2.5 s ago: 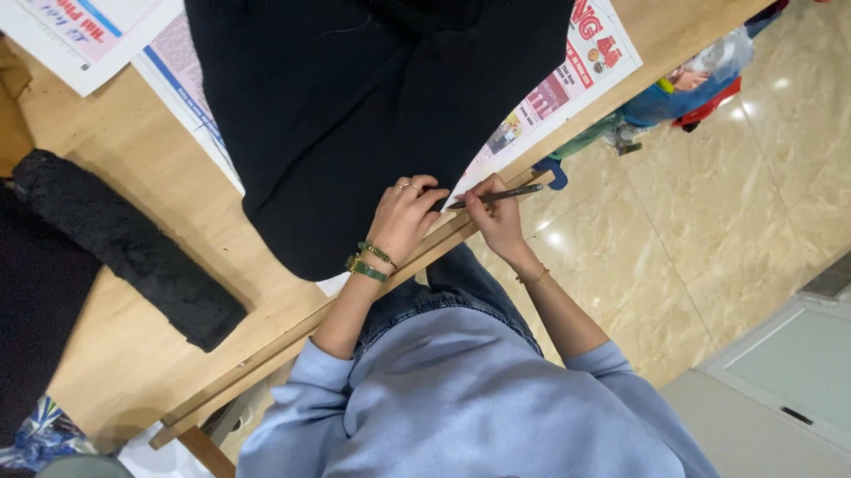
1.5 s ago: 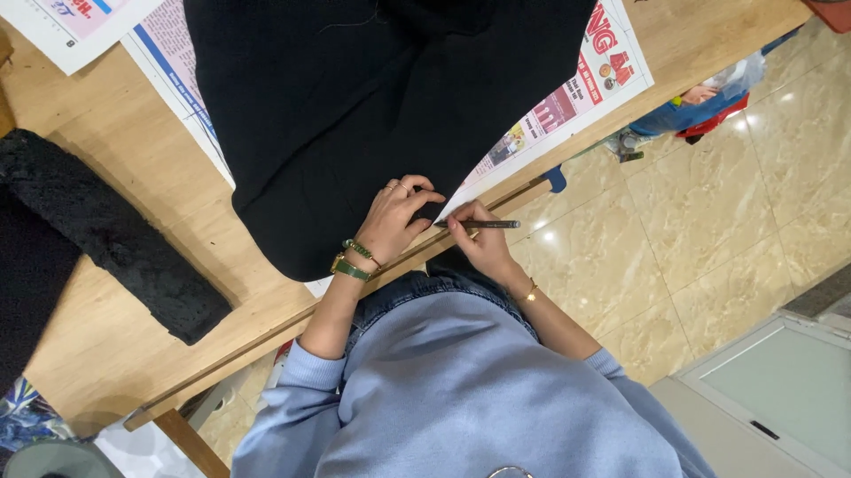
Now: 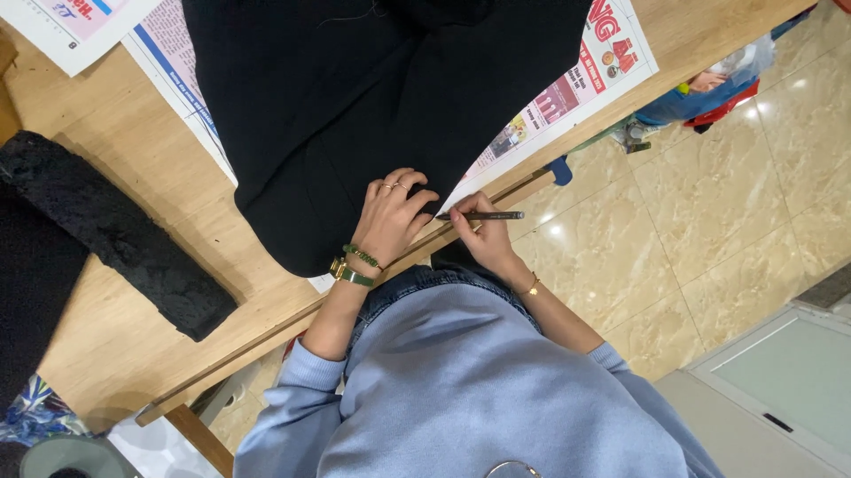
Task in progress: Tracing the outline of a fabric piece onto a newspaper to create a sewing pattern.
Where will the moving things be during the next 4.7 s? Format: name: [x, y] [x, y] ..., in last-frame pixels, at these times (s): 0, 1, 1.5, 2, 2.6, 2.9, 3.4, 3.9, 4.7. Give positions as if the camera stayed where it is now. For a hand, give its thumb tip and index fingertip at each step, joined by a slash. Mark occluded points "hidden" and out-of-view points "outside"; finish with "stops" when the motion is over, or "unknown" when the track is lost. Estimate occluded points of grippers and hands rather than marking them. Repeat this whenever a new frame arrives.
black pen: [480, 216] [499, 196] [513, 179] [531, 161] [550, 140] [547, 143] [562, 126] [591, 109] [599, 100]
left hand: [426, 216]/[434, 200] [427, 217]/[434, 201] [427, 217]/[434, 201] [429, 216]/[435, 201] [434, 213]/[437, 198] [454, 192]/[459, 173] [480, 180]/[488, 147] stops
right hand: [452, 213]/[459, 214] [471, 187]/[476, 190] [486, 168]/[490, 173] [504, 148]/[507, 153] [526, 125]/[529, 131] [520, 130]/[524, 135] [538, 113]/[540, 117] [562, 93]/[563, 99] [571, 81]/[574, 86]

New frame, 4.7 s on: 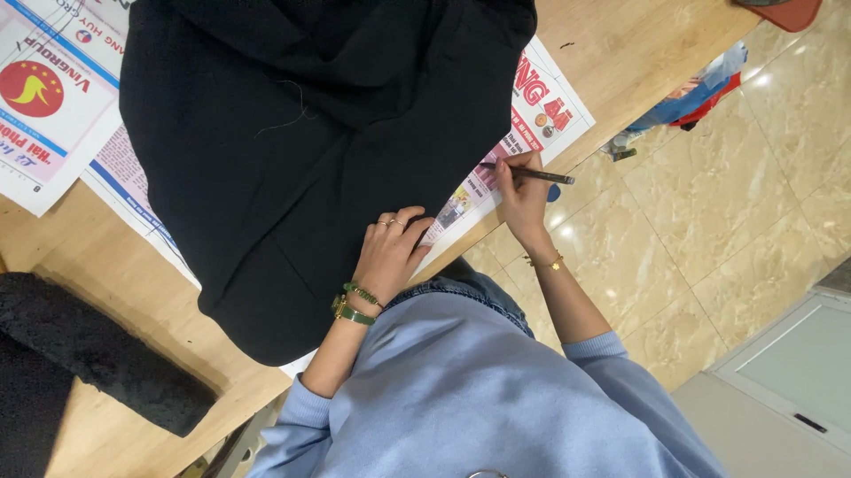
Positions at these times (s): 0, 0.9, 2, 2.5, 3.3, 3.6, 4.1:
black pen: [527, 173] [555, 152] [577, 124] [573, 99] [573, 66] [583, 44] [598, 42]
right hand: [497, 159]/[501, 161] [531, 137]/[534, 141] [555, 108]/[557, 113] [541, 93]/[548, 101] [542, 62]/[547, 68] [547, 41]/[558, 47] [564, 32]/[571, 39]

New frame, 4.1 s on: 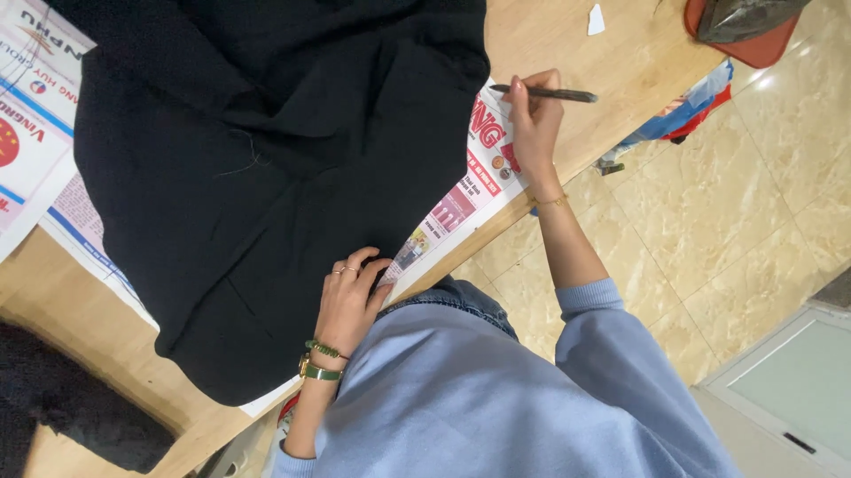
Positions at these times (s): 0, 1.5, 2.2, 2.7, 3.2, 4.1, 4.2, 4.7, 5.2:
black pen: [544, 93] [387, 334] [388, 341] [387, 339] [392, 335] [390, 330] [393, 326] [402, 312] [410, 296]
left hand: [387, 284]/[389, 264] [300, 385]/[299, 371] [291, 394]/[291, 381] [297, 391]/[297, 377] [300, 387]/[302, 372] [346, 325]/[353, 315] stops
right hand: [510, 83]/[518, 89] [358, 328]/[366, 327] [363, 328]/[368, 333] [362, 329]/[369, 331] [365, 325]/[372, 327] [361, 324]/[370, 324] [363, 320]/[372, 320] [373, 305]/[383, 305] [385, 287]/[391, 290]

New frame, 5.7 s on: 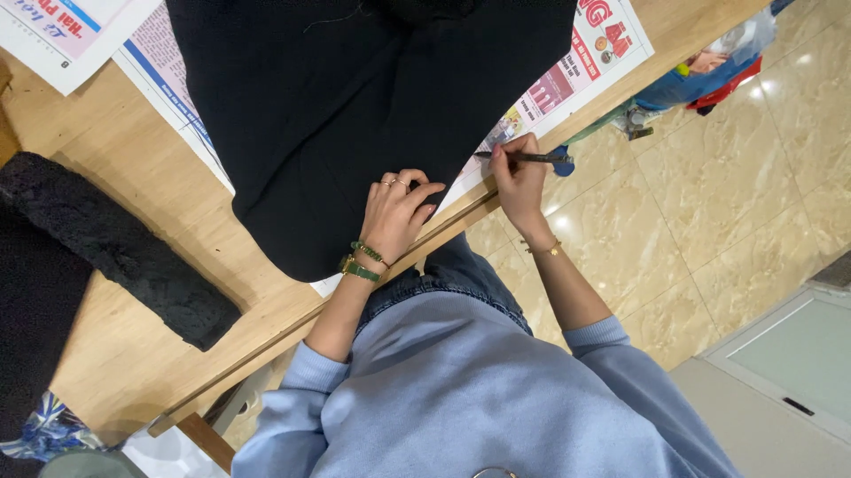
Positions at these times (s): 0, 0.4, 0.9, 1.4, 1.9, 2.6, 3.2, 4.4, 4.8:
black pen: [523, 157] [546, 137] [566, 113] [599, 94] [537, 172] [388, 280] [389, 292] [404, 294] [403, 292]
left hand: [432, 206]/[442, 190] [432, 207]/[441, 190] [432, 207]/[441, 191] [433, 207]/[440, 191] [356, 237]/[362, 226] [295, 285]/[278, 275] [298, 287]/[281, 269] [274, 270]/[265, 253] [280, 264]/[259, 249]
right hand: [499, 141]/[503, 148] [520, 120]/[523, 128] [541, 99]/[543, 107] [577, 78]/[579, 87] [506, 161]/[512, 161] [365, 287]/[358, 281] [364, 298]/[362, 293] [373, 300]/[375, 294] [372, 296]/[374, 291]

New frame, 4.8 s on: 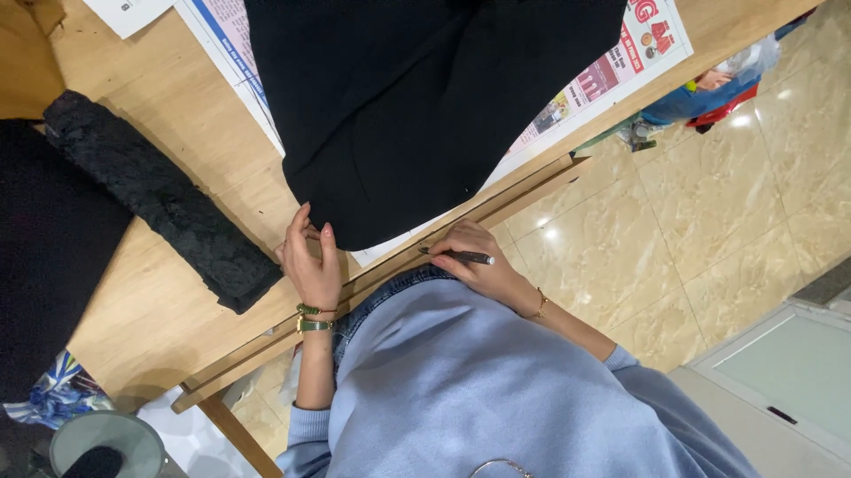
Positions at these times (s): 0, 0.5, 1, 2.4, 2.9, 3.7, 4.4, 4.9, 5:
black pen: [459, 255] [521, 184] [510, 184] [507, 194] [576, 157] outside outside outside outside
large black fabric garment: [419, 93] [419, 93] [419, 93] [419, 93] [419, 93] [448, 0] outside outside outside
left hand: [326, 227]/[308, 209] [323, 226]/[293, 208] [323, 226]/[292, 208] [324, 224]/[292, 207] [465, 146]/[459, 122] outside outside outside outside
right hand: [429, 257]/[428, 254] [495, 176]/[499, 178] [484, 175]/[489, 181] [479, 185]/[482, 183] [557, 137]/[550, 133] outside outside outside outside

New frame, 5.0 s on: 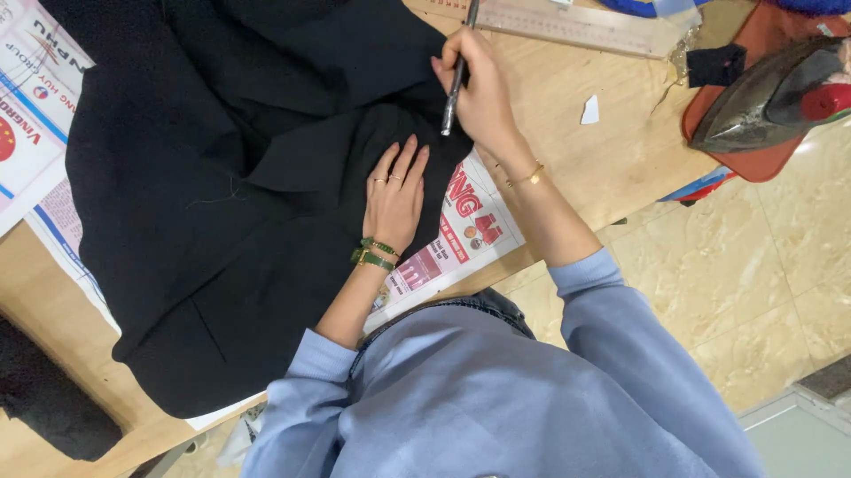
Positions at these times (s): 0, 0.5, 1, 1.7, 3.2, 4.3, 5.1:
black pen: [460, 64] [467, 59] [497, 116] [491, 132] [433, 347] [353, 393] [345, 401]
large black fabric garment: [255, 186] [260, 186] [256, 185] [259, 204] [271, 261] stops
left hand: [418, 178]/[428, 149] [419, 178]/[429, 156] [440, 188]/[446, 170] [435, 188]/[449, 171] [368, 399]/[371, 371] [307, 435]/[308, 406] [307, 437]/[307, 409]
right hand: [435, 57]/[451, 69] [444, 54]/[458, 60] [449, 143]/[491, 118] [452, 155]/[484, 134] [429, 357]/[427, 315] [347, 408]/[342, 364] [338, 415]/[331, 371]

